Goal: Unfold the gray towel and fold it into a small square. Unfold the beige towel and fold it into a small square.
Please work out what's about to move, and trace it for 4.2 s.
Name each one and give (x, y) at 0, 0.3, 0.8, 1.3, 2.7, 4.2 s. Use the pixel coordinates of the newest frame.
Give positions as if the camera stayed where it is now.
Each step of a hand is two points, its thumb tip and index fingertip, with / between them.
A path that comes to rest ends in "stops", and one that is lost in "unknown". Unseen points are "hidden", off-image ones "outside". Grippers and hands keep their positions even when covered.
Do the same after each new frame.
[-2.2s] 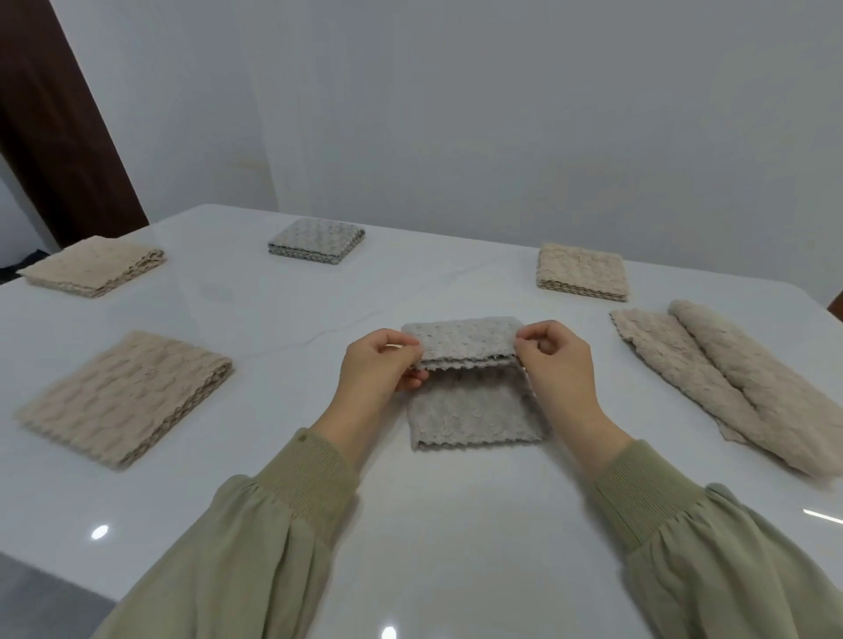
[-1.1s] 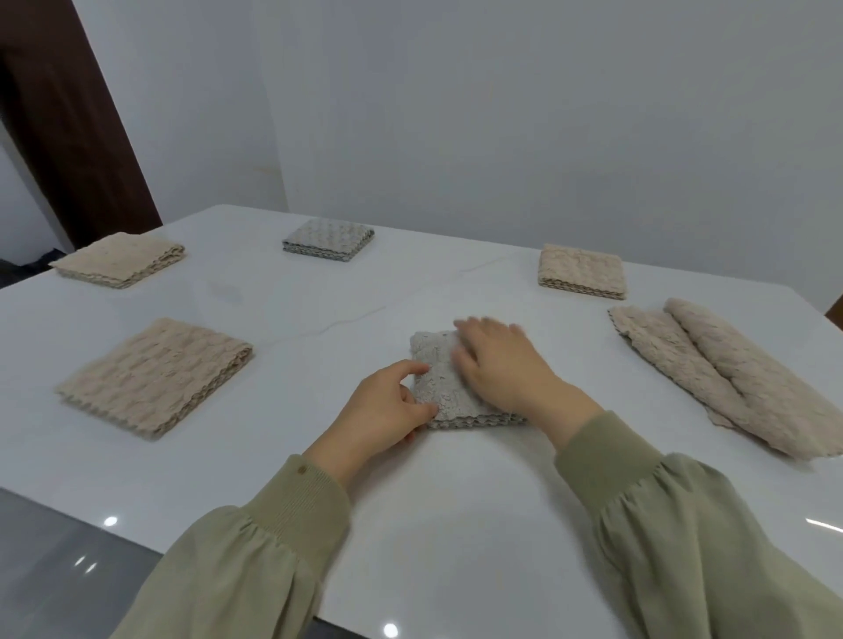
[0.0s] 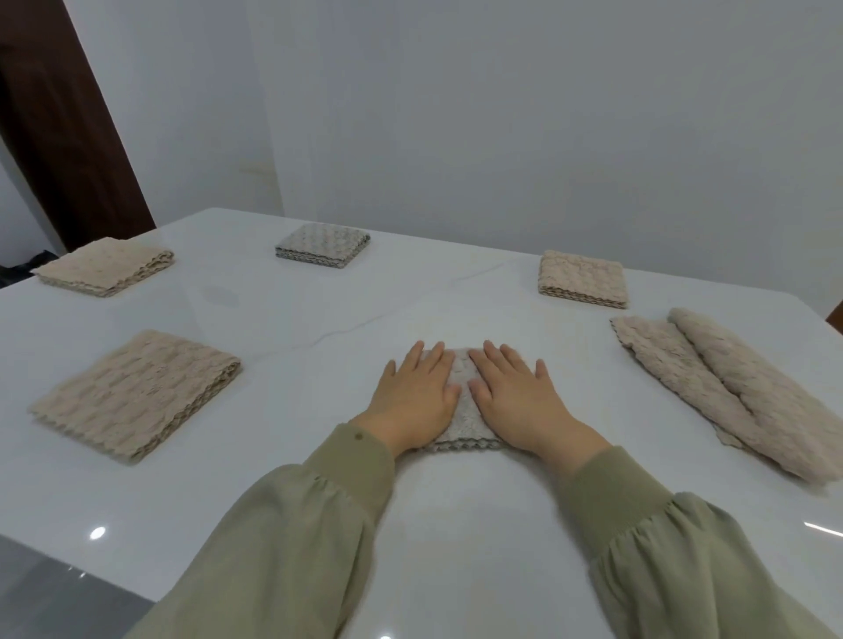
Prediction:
gray textured towel: (465, 398) (460, 395) (488, 411) (565, 476) (574, 489) (574, 489)
beige textured towel: (731, 391) (731, 391) (731, 391) (731, 391) (710, 377) (448, 372)
left hand: (454, 377)/(449, 344) (444, 372)/(425, 340) (455, 363)/(453, 363) (532, 405)/(536, 390) (494, 380)/(491, 352) (375, 318)/(377, 331)
right hand: (474, 375)/(473, 345) (480, 366)/(479, 344) (514, 376)/(511, 367) (605, 424)/(593, 415) (681, 372)/(679, 372) (480, 311)/(513, 332)

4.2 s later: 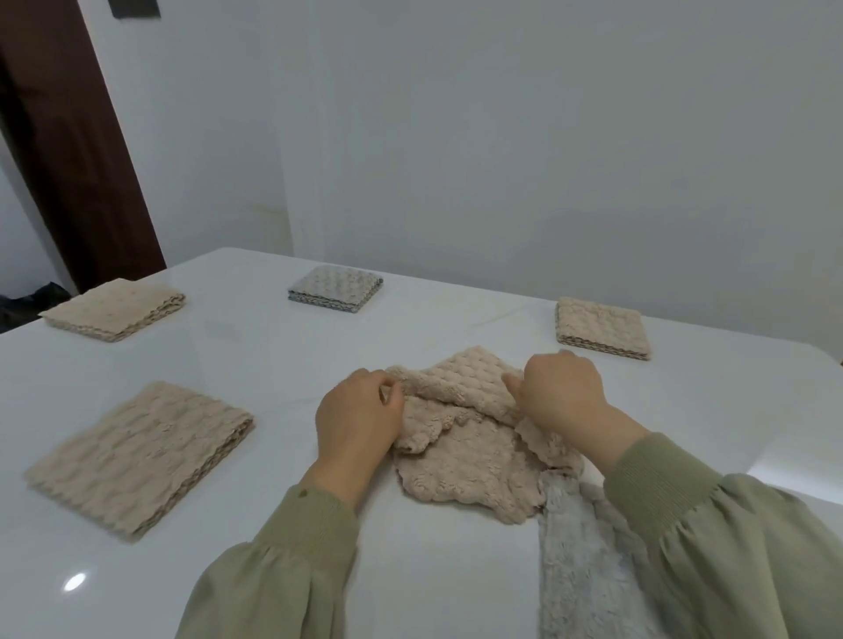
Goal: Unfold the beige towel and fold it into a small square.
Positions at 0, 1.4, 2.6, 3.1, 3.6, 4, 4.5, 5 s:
beige textured towel: (472, 432) (510, 335) (473, 357) (469, 383) (472, 386) (470, 387) (471, 388) (460, 389)
left hand: (397, 375)/(397, 387) (371, 206)/(350, 241) (385, 285)/(391, 283) (365, 380)/(376, 373) (371, 386)/(380, 381) (365, 387)/(376, 384) (386, 374)/(381, 375) (454, 373)/(453, 352)
right hand: (505, 367)/(541, 391) (670, 221)/(663, 240) (554, 301)/(541, 299) (563, 392)/(549, 394) (567, 399)/(556, 400) (576, 398)/(559, 396) (568, 386)/(565, 388) (466, 377)/(471, 356)

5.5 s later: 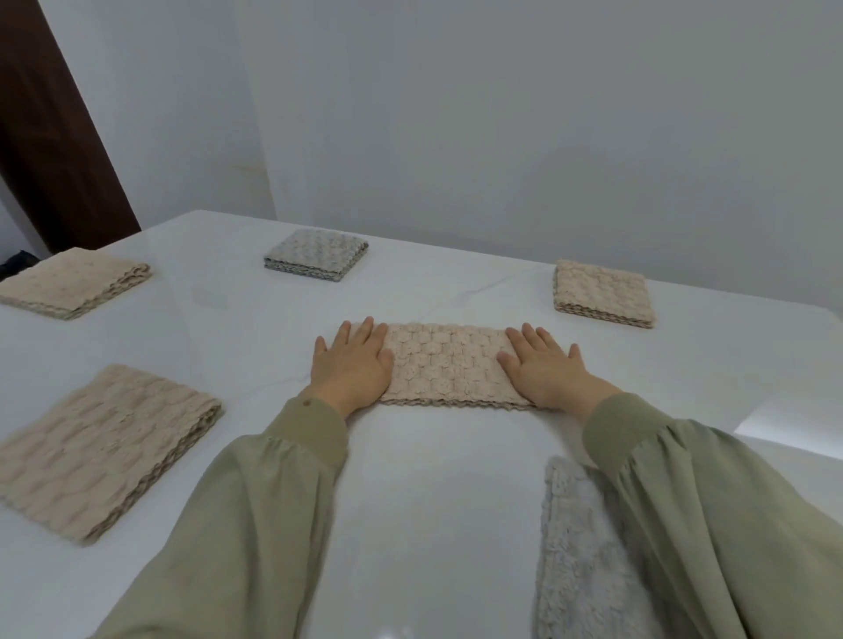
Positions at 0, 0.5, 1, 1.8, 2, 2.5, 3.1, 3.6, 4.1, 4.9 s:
beige textured towel: (448, 365) (456, 366) (470, 352) (430, 292) (448, 279) (423, 427) (430, 437) (429, 441) (428, 432) (428, 411)
left hand: (386, 344)/(382, 319) (450, 359)/(443, 321) (454, 330)/(441, 291) (428, 195)/(392, 213) (411, 164)/(387, 180) (359, 339)/(343, 312) (359, 319)/(348, 341) (376, 330)/(367, 335) (373, 318)/(362, 301) (349, 357)/(372, 341)
right hand: (501, 350)/(510, 326) (527, 338)/(539, 320) (517, 303)/(519, 284) (522, 228)/(518, 234) (522, 152)/(509, 161) (478, 327)/(495, 304) (435, 331)/(456, 315) (440, 345)/(448, 324) (435, 341)/(442, 321) (472, 346)/(463, 351)

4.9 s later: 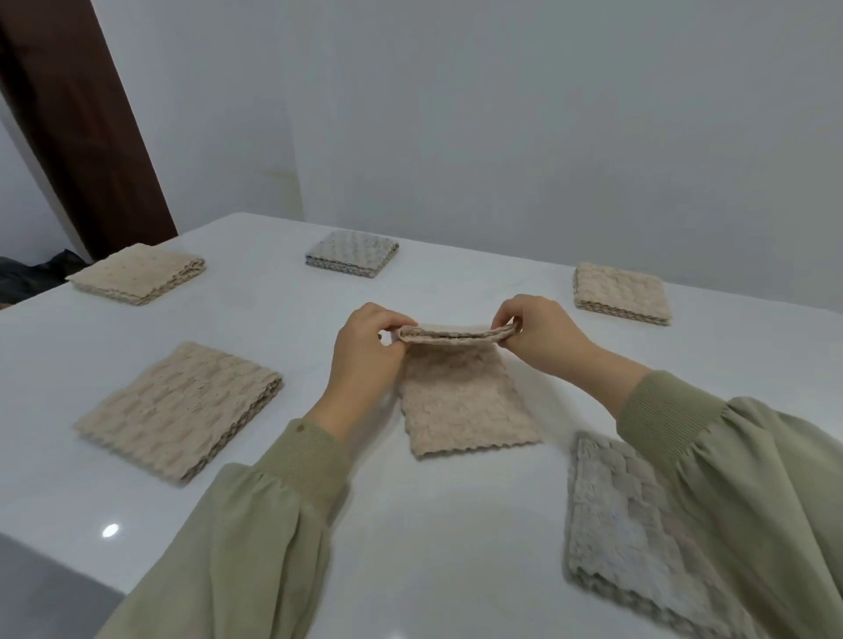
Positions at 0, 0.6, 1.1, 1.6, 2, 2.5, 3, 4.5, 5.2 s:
beige textured towel: (464, 389) (461, 393) (460, 392) (460, 393) (459, 393) (456, 392) (461, 401) (464, 399) (488, 354)
left hand: (395, 339)/(417, 324) (404, 355)/(393, 354) (408, 372)/(396, 355) (415, 378)/(406, 369) (412, 396)/(409, 399) (415, 380)/(395, 356) (417, 403)/(397, 361) (410, 349)/(388, 347) (456, 321)/(444, 305)
right hand: (503, 333)/(495, 337) (509, 365)/(511, 378) (505, 384)/(515, 392) (503, 396)/(511, 403) (499, 396)/(513, 400) (493, 392)/(506, 396) (520, 410)/(524, 402) (484, 340)/(494, 326) (512, 336)/(499, 323)

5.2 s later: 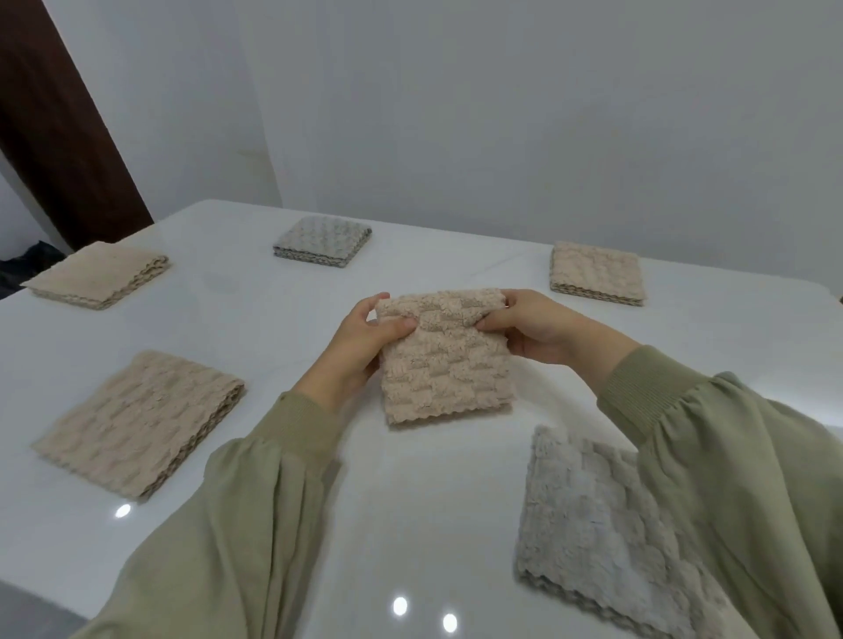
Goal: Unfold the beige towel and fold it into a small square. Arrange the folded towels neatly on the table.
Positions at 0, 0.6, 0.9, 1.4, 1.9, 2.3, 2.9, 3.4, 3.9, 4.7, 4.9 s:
gray textured towel: (603, 527) (603, 527) (603, 527) (603, 527) (603, 527) (603, 527) (612, 527) (631, 531) (639, 539) (646, 538) (651, 537)
beige textured towel: (445, 356) (653, 265) (794, 345) outside outside outside outside stops
left hand: (416, 320)/(407, 302) (608, 266)/(597, 274) (751, 337)/(725, 343) outside/(791, 385) outside/(812, 378) outside/(802, 364) (541, 416)/(537, 393) (580, 463)/(543, 427) (580, 461)/(552, 431) (552, 458)/(529, 420) (530, 461)/(503, 430)
right hand: (476, 331)/(463, 318) (656, 285)/(633, 286) (795, 373)/(772, 362) outside outside outside (711, 494)/(715, 470) (708, 504)/(718, 469) (715, 511)/(724, 474) (734, 507)/(729, 475) (724, 446)/(702, 424)

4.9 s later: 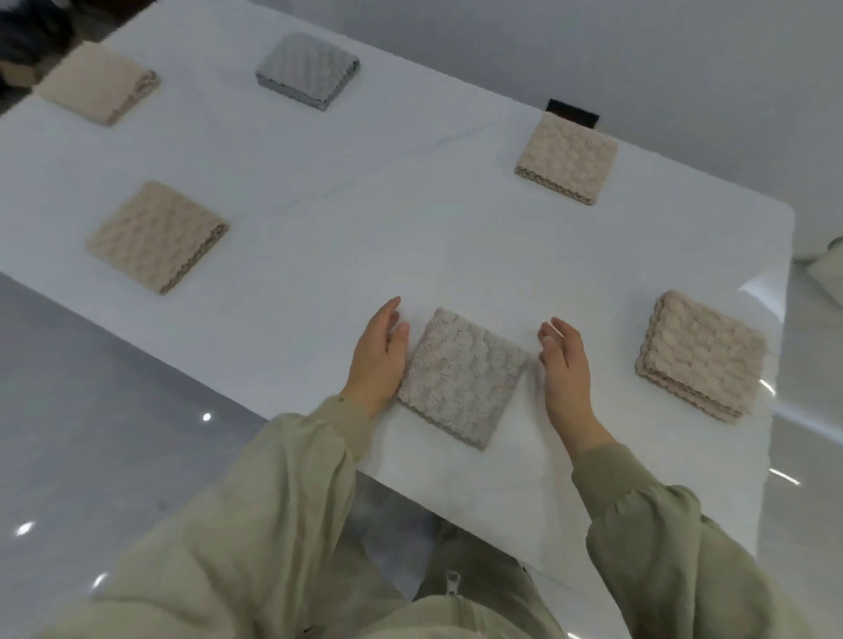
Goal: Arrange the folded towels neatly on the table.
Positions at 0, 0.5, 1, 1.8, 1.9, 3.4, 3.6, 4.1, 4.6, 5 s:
beige textured towel: (158, 236) (158, 236) (158, 236) (158, 236) (158, 236) (152, 229) (159, 224) (151, 215) stops
left hand: (400, 321)/(398, 296) (403, 399)/(371, 386) (423, 396)/(381, 388) (348, 330)/(321, 276) (321, 307)/(296, 249) (131, 190)/(148, 169) (142, 193)/(156, 166) (126, 185)/(151, 167) (115, 179)/(138, 165) (76, 220)/(68, 208)
right hand: (544, 337)/(548, 319) (484, 300)/(467, 292) (461, 315)/(441, 305) (399, 293)/(404, 247) (374, 279)/(385, 232) (176, 210)/(221, 205) (183, 198)/(228, 194) (172, 205)/(219, 198) (202, 219)/(236, 203) (212, 166)/(222, 161)

